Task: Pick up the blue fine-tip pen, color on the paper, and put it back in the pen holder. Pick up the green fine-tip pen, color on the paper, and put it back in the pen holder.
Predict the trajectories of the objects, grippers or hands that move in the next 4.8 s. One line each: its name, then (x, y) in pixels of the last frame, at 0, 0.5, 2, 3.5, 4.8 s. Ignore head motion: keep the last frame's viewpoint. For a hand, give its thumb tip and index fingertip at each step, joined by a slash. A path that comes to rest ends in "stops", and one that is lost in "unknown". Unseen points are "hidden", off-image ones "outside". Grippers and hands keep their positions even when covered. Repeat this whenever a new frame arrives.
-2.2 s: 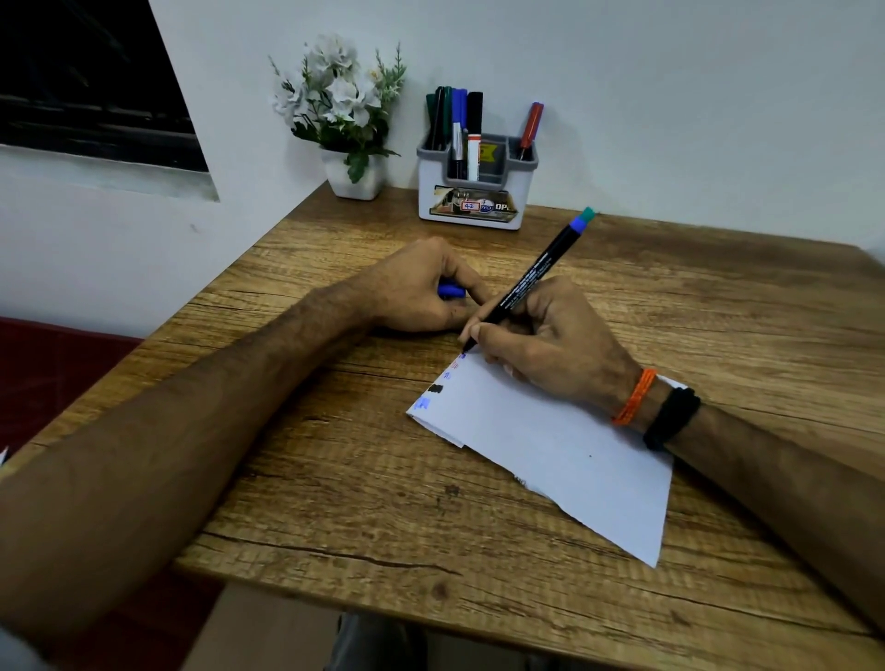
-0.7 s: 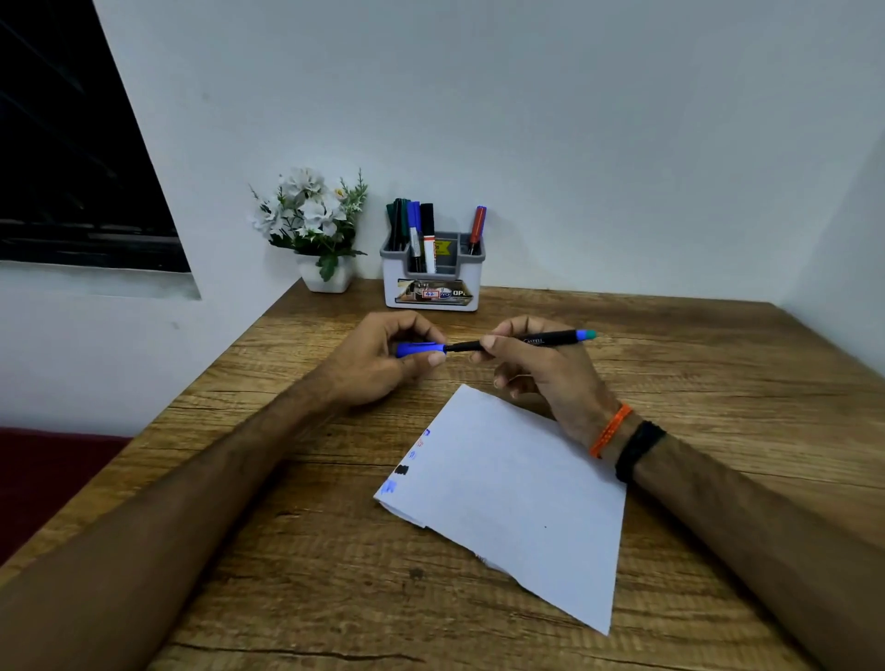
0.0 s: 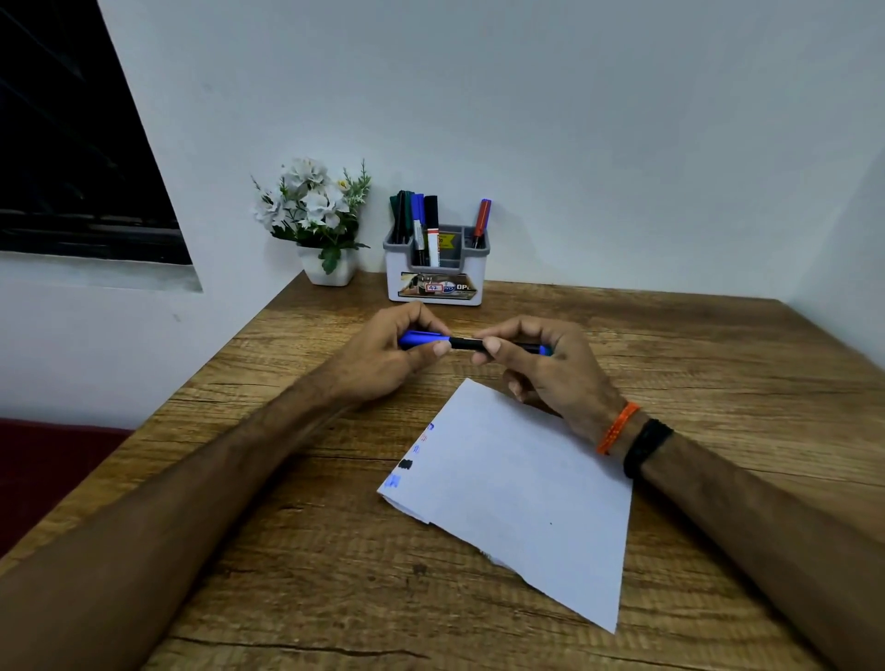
blue fine-tip pen: (484, 344) (483, 347) (495, 210) (481, 228) (481, 228)
blue pen cap: (426, 339) (427, 339) (506, 168) (486, 212) (486, 212)
green fine-tip pen: (400, 224) (400, 224) (400, 224) (400, 224) (389, 204)
green pen cap: (401, 206) (401, 206) (401, 206) (401, 206) (388, 178)
left hand: (445, 346)/(448, 338) (447, 346)/(450, 338) (434, 333)/(408, 309) stops
right hand: (490, 342)/(479, 340) (488, 344)/(479, 345) (481, 232)/(512, 131) (400, 224)/(413, 192) (381, 199)/(397, 192)

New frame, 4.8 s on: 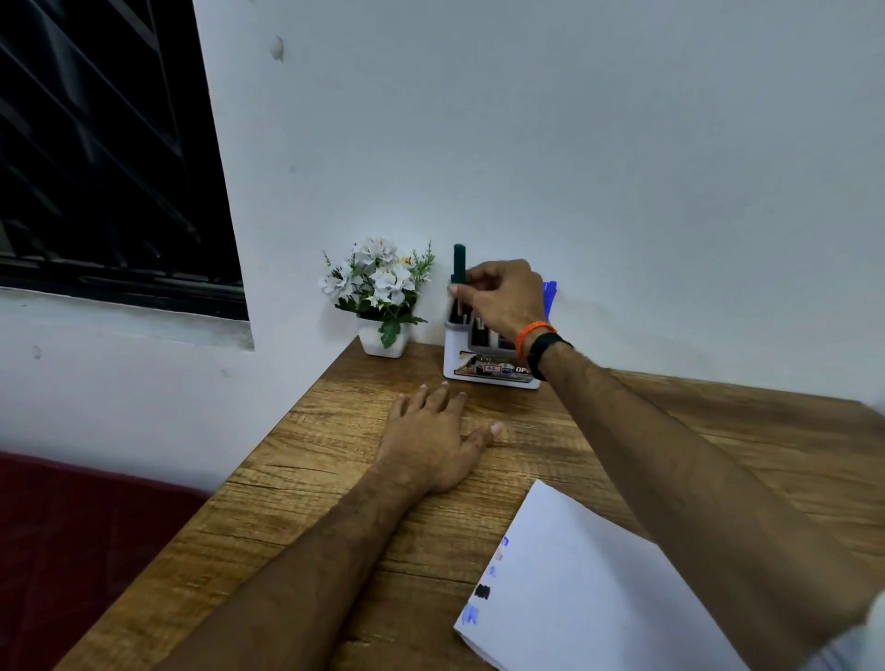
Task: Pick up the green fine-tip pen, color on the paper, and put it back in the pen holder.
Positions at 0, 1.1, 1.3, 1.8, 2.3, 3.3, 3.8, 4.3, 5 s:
green fine-tip pen: (458, 288) (548, 458) (558, 459) (587, 446) (594, 453) (619, 444) (620, 454) (588, 461) (575, 464)
green pen cap: (459, 263) (511, 436) (508, 441) (514, 447) (530, 460) (473, 445) (481, 455) (490, 470) (488, 467)
left hand: (496, 422)/(462, 389) (538, 454)/(536, 432) (529, 457)/(531, 437) (555, 457)/(551, 464) (571, 459)/(580, 483) (526, 462)/(519, 449) (525, 479)/(542, 467) (530, 502)/(553, 486) (533, 503)/(538, 484)
right hand: (451, 283)/(465, 275) (544, 471)/(554, 450) (554, 481)/(561, 449) (561, 447)/(560, 453) (550, 441)/(571, 468) (594, 434)/(556, 436) (555, 467)/(544, 474) (533, 493)/(527, 507) (526, 502)/(526, 511)

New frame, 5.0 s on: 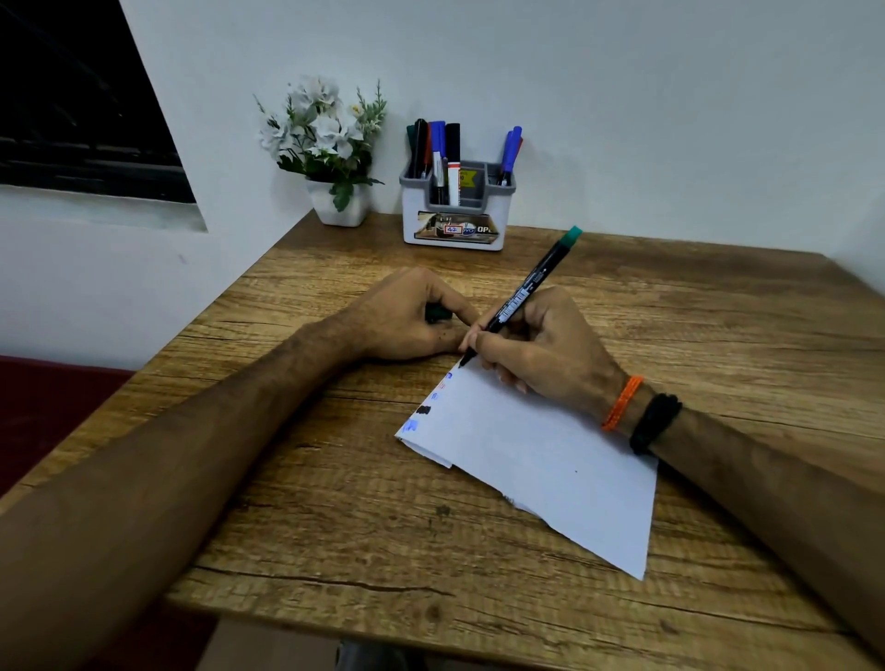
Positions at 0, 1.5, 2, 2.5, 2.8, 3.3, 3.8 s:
green fine-tip pen: (520, 297) (520, 300) (521, 296) (522, 297) (521, 298) (523, 298) (565, 267)
green pen cap: (438, 311) (438, 312) (438, 312) (439, 313) (439, 312) (439, 312) (434, 282)
left hand: (479, 338)/(488, 326) (475, 339)/(490, 328) (473, 338)/(486, 326) (477, 342)/(488, 328) (473, 340)/(489, 327) (471, 338)/(488, 329) (465, 288)/(473, 273)
right hand: (471, 335)/(472, 344) (468, 338)/(469, 348) (466, 335)/(470, 346) (469, 333)/(470, 344) (468, 334)/(468, 346) (468, 331)/(469, 340) (518, 270)/(493, 288)

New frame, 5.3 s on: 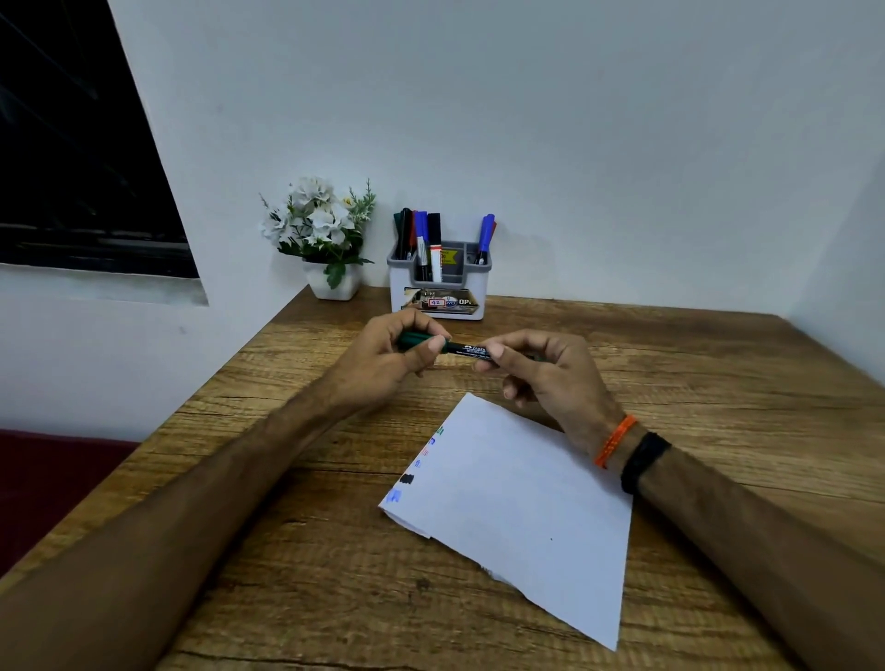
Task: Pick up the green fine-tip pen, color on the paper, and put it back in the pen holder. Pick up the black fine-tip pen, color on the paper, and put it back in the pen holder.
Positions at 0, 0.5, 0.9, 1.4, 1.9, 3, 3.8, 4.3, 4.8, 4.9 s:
green fine-tip pen: (477, 351) (481, 349) (463, 345) (471, 348) (498, 249) (479, 241) stops
green pen cap: (418, 340) (425, 338) (438, 295) (471, 296) (505, 209) (482, 227) stops
black fine-tip pen: (404, 239) (404, 239) (404, 239) (404, 239) (404, 239) (404, 239) (404, 239) (404, 239) (407, 209) (410, 198)
black pen cap: (407, 221) (407, 221) (407, 221) (407, 221) (407, 221) (407, 221) (407, 221) (407, 221) (412, 181) (416, 163)
left hand: (442, 343)/(446, 342) (444, 340)/(446, 340) (448, 319)/(423, 284) (461, 321)/(445, 289) (438, 346)/(410, 316) (429, 340)/(407, 317) (404, 335)/(379, 315) stops
right hand: (493, 346)/(484, 349) (490, 344)/(491, 352) (466, 371)/(476, 288) (462, 371)/(476, 255) (482, 269)/(511, 173) (463, 229)/(470, 199) (397, 238)/(406, 211) (381, 237)/(401, 204) (393, 198)/(412, 191) (398, 184)/(414, 177)

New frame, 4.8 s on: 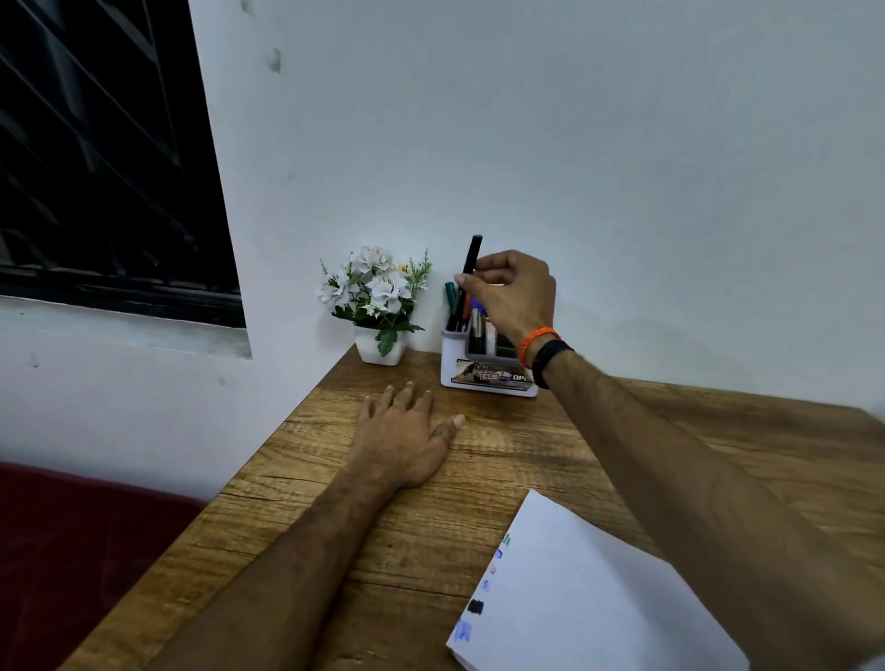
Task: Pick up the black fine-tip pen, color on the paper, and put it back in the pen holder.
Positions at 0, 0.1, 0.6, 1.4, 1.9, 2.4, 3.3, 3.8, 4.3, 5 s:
black fine-tip pen: (466, 281) (472, 272) (558, 442) (571, 446) (575, 456) (603, 449) (571, 458) stops
black pen cap: (473, 255) (481, 239) (514, 397) (501, 444) (515, 459) (477, 451) (467, 475) stops
left hand: (458, 414)/(430, 390) (457, 414)/(429, 389) (517, 434)/(517, 377) (548, 462)/(546, 457) (558, 470)/(556, 480) (545, 492)/(536, 457) (511, 561)/(534, 490) stops
right hand: (458, 274)/(477, 267) (467, 262)/(483, 255) (547, 419)/(533, 417) (559, 451)/(554, 457) (546, 453)/(571, 480) (590, 445)/(559, 439) (532, 506)/(523, 517) (529, 511)/(525, 523) stops

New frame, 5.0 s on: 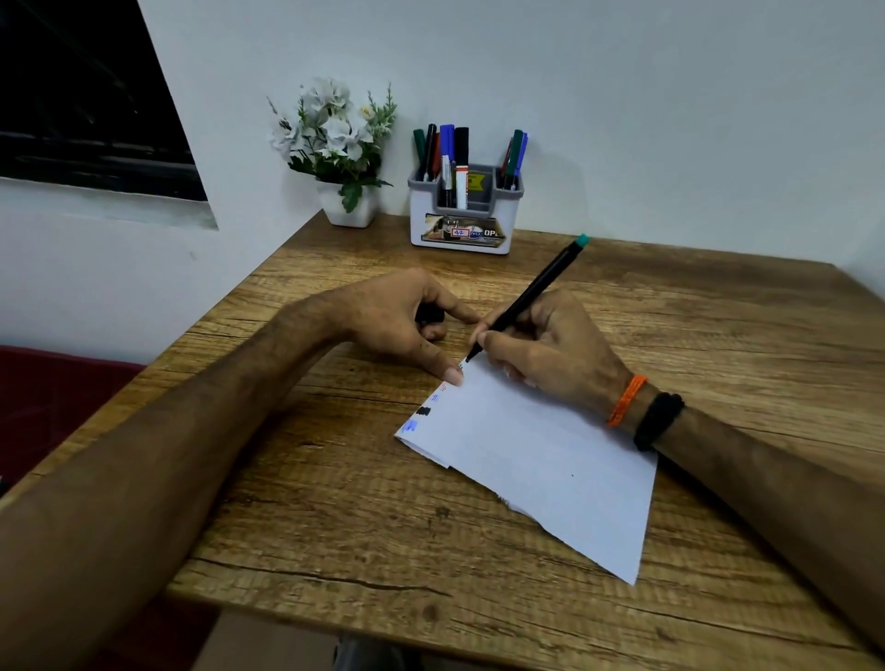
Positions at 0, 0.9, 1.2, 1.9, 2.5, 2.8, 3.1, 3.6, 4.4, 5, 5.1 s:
black fine-tip pen: (527, 299) (552, 278) (574, 275) (560, 280) (514, 287) (506, 289) (510, 277) (492, 277) (524, 185) (515, 142) (505, 164)
black pen cap: (430, 313) (429, 313) (433, 290) (455, 285) (451, 275) (445, 272) (449, 262) (494, 211) (541, 129) (522, 112) (508, 145)
left hand: (468, 372)/(494, 317) (467, 371)/(491, 314) (457, 298)/(469, 287) (472, 292)/(481, 279) (472, 280)/(477, 278) (464, 279)/(471, 278) (469, 272)/(476, 257) (492, 243)/(460, 197) (466, 269)/(418, 250) stops
right hand: (480, 333)/(476, 343) (500, 310)/(486, 317) (540, 267)/(495, 283) (526, 271)/(526, 277) (520, 281)/(512, 283) (508, 284)/(502, 289) (518, 273)/(512, 277) (483, 304)/(510, 181) (512, 196)/(551, 81) (507, 162)/(522, 87) (504, 183)/(509, 126)

